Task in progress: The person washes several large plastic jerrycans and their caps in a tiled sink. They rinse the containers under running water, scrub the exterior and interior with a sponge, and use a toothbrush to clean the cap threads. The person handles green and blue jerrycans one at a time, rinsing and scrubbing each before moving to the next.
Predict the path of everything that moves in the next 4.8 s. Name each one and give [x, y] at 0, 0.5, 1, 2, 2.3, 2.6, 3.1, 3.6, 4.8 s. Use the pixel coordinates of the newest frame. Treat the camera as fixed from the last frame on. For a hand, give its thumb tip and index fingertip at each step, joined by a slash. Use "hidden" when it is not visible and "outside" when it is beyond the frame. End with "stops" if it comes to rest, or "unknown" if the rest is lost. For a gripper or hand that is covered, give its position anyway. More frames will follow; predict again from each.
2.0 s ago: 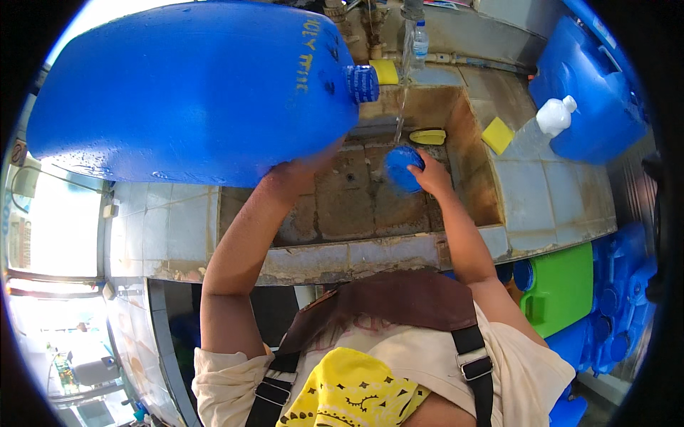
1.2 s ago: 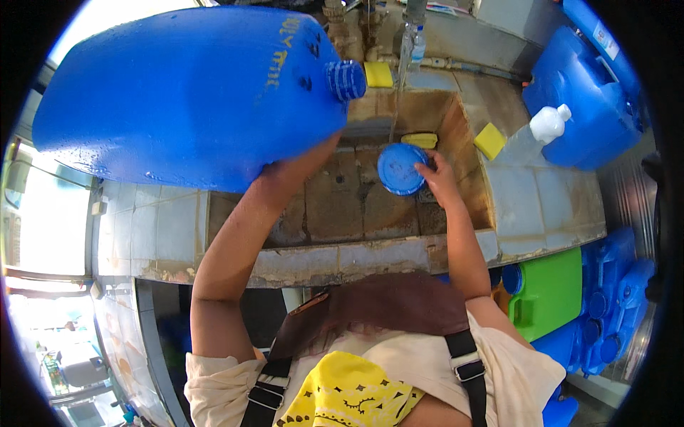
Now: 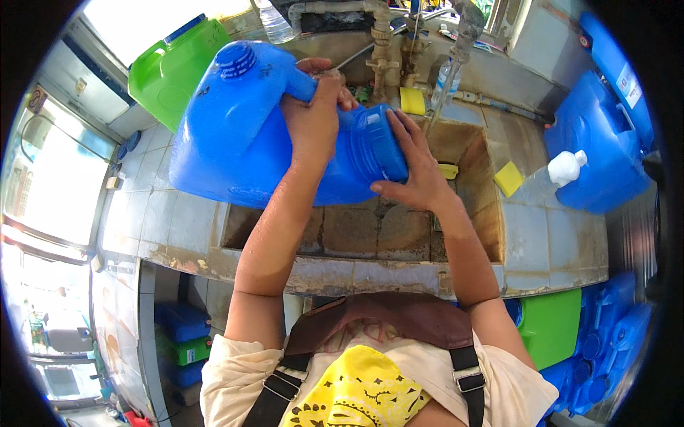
large blue jerrycan: [273, 133] [279, 153] [221, 143] [174, 124] [168, 131] stops
large round blue lid: [387, 143] [362, 119] [249, 9] [290, 166] [290, 166] [352, 209] [420, 142] [462, 156] [443, 138]
yellow and green sponge: [509, 178] [509, 178] [509, 178] [509, 178] [509, 178] [509, 178] [509, 178] [509, 178] [493, 165]
blue plastic seal wrapper: hidden [396, 157] [247, 41] hidden hidden hidden hidden hidden hidden
left hand: [337, 76]/[329, 65] [251, 69]/[245, 65] [128, 72]/[154, 76] [116, 92]/[125, 93] [337, 191]/[324, 184] [358, 223]/[353, 220] [423, 157]/[421, 149] [409, 179]/[418, 167] [387, 185]/[382, 172]
right hand: [375, 184]/[390, 118] [378, 166]/[388, 116] [276, 49]/[264, 46] unknown

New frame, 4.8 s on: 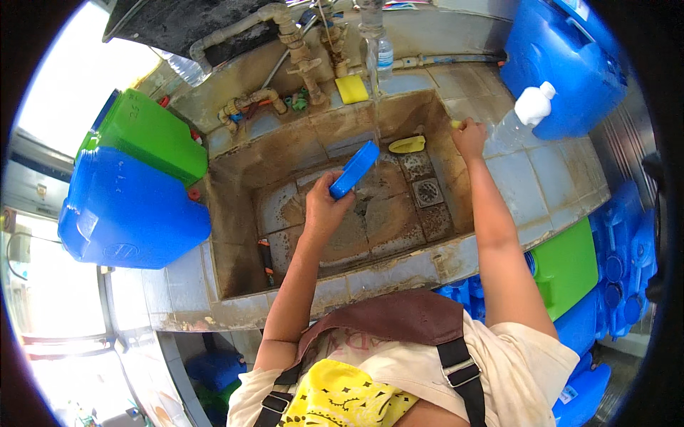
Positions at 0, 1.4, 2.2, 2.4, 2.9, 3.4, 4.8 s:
large round blue lid: [355, 170] [386, 140] [378, 131] [372, 135] [366, 143] [373, 132] [381, 144]
yellow and green sponge: [457, 125] [393, 122] [396, 135] [393, 134] [368, 132] [386, 130] [386, 127]
left hand: [351, 189]/[342, 177] [384, 155]/[381, 149] [369, 160]/[363, 148] [365, 163]/[360, 150] [369, 158]/[364, 148] [376, 153]/[369, 147] [377, 158]/[373, 149]
right hand: [449, 127]/[456, 123] [386, 128]/[386, 118] [392, 117]/[385, 114] [390, 122]/[384, 117] [367, 135]/[366, 126] [382, 119]/[382, 115] [381, 124]/[381, 119]

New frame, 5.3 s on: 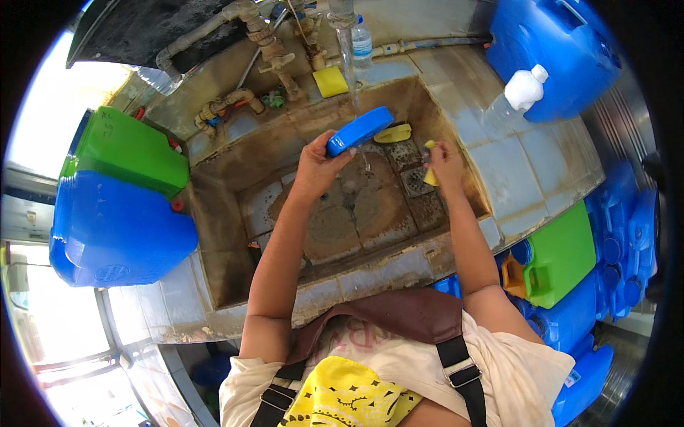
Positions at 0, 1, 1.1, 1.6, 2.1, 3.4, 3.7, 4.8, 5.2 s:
large round blue lid: [359, 130] [266, 218] [242, 230] [214, 241] [220, 230] [362, 135] [368, 134] [353, 142] [351, 146]
yellow and green sponge: [432, 163] [476, 133] stops
green and white toothbrush: hidden hidden hidden hidden hidden [389, 151] [401, 145] [382, 130] [397, 138]
black and orange utility knife: [254, 251] [254, 251] [254, 251] [254, 251] [291, 252] [314, 247] stops
left hand: [353, 152]/[346, 139] [268, 226]/[255, 225] [250, 241]/[239, 241] [220, 252]/[214, 255] [228, 246]/[220, 248] [365, 152]/[358, 139] [370, 143]/[364, 133] [357, 165]/[348, 147] [355, 167]/[350, 155]
right hand: [433, 145]/[430, 146] [278, 154]/[279, 153] [291, 187]/[293, 184] [266, 278]/[262, 275] [287, 280]/[282, 279] [377, 145]/[374, 141] [387, 139]/[385, 133] [372, 136]/[374, 128] [373, 125]/[371, 122]

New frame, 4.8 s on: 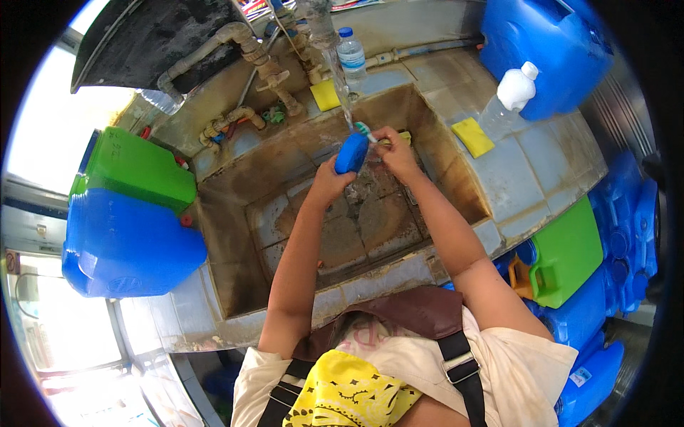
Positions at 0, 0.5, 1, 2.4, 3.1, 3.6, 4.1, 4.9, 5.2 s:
large round blue lid: [352, 154] [350, 157] [357, 135] [346, 148] [341, 149] [350, 149] [356, 162] [325, 193] [208, 179]
green and white toothbrush: [379, 140] [393, 147] [381, 148] [392, 131] [373, 139] [418, 210] [407, 227] stops
left hand: [356, 176]/[348, 159] [354, 178]/[349, 166] [364, 152]/[351, 139] [349, 162]/[341, 154] [321, 149]/[330, 145] [332, 140]/[342, 135] [330, 149]/[338, 149] [312, 202]/[314, 186] [203, 198]/[184, 180]
right hand: [370, 146]/[372, 139] [368, 136]/[367, 133] [379, 124]/[372, 126] [359, 128]/[360, 125] [369, 137]/[368, 141] [414, 223]/[419, 209] [444, 247]/[447, 242] [447, 245]/[449, 238] [441, 239]/[441, 228]

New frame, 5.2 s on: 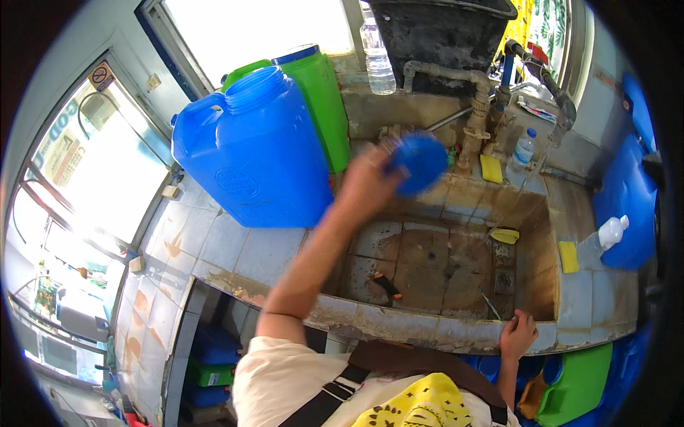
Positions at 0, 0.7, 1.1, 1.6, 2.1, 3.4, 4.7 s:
large round blue lid: [417, 163] [252, 73] [249, 77] [246, 81] [243, 86] stops
green jerrycan with blue lid: [574, 384] [574, 384] [574, 384] [574, 384] [574, 384] [595, 411] [480, 241]
left hand: [400, 174]/[392, 148] [276, 63]/[257, 59] [221, 72]/[217, 51] [379, 275]/[384, 264] [371, 285]/[365, 269] [397, 306]/[387, 291] [464, 210]/[465, 191]
right hand: [514, 322]/[519, 314] [514, 320]/[516, 316] [515, 300]/[513, 297] outside [540, 382]/[544, 377] unknown

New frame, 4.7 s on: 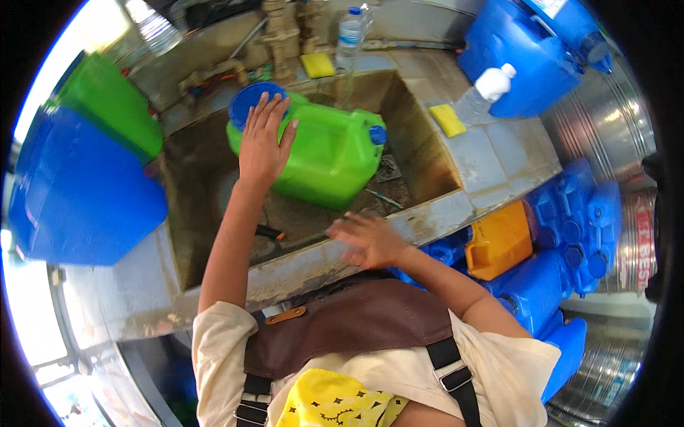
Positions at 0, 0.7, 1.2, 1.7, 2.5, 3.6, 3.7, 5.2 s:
yellow and green sponge: [448, 120] [448, 120] [448, 120] [448, 120] [443, 121] [469, 121] [467, 119] [452, 130]
green jerrycan with blue lid: [315, 149] [333, 130] [320, 135] [298, 145] [372, 121] stops
small blue screw cap: [377, 135] [381, 112] [373, 100] [342, 97] [484, 158] stops
clear bottle of white soap: [484, 94] [484, 94] [484, 94] [484, 94] [484, 94] [455, 69] [454, 69] [424, 68]
left hand: [291, 122]/[285, 101] [347, 92]/[336, 101] [328, 89]/[315, 105] [303, 94]/[289, 111] [455, 109]/[439, 77] [450, 77]/[465, 79] [449, 76]/[464, 78] [417, 73]/[433, 74]
right hand: [349, 248]/[338, 232] [361, 114]/[379, 116] [359, 102]/[362, 92] [335, 108]/[334, 103] [431, 134]/[442, 122] [468, 116]/[465, 115] [465, 117]/[462, 116] [449, 124]/[450, 120]

